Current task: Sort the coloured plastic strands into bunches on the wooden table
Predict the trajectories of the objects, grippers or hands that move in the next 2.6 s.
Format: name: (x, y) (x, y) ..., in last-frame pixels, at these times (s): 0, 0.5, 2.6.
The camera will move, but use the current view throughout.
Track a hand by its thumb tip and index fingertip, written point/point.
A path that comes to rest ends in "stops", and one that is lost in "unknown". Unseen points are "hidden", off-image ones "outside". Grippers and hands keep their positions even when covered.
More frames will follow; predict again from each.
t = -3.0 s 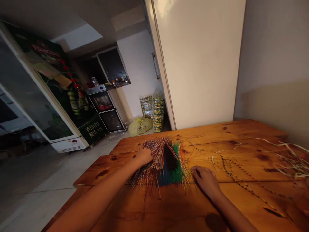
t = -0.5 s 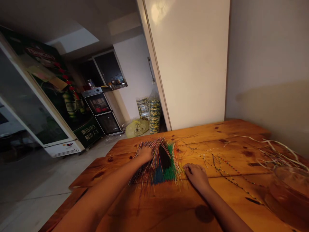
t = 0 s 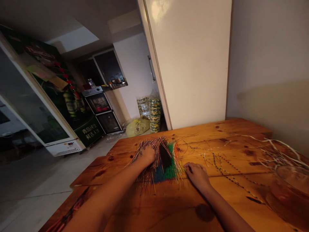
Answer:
left hand: (156, 157)/(154, 152) (154, 151)/(152, 149) (151, 162)/(153, 157)

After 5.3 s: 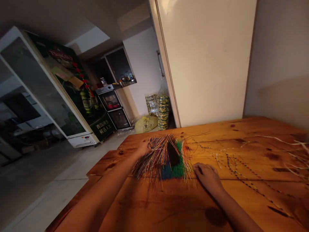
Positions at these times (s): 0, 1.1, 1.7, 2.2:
left hand: (155, 148)/(154, 146) (155, 145)/(154, 145) (156, 145)/(156, 138) (155, 141)/(152, 144)

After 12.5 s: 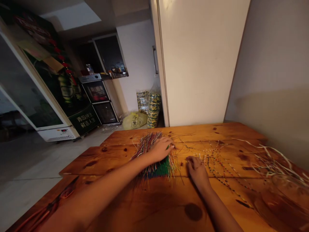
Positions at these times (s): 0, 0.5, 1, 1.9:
bunch of multicoloured plastic strands: (148, 150) (146, 154) (146, 154) (148, 156)
left hand: (174, 146)/(175, 147) (114, 181)/(118, 183) (112, 182)/(118, 182) (110, 182)/(116, 185)
right hand: (188, 162)/(185, 160) (199, 159)/(198, 153) (202, 134)/(202, 133) (144, 144)/(148, 141)

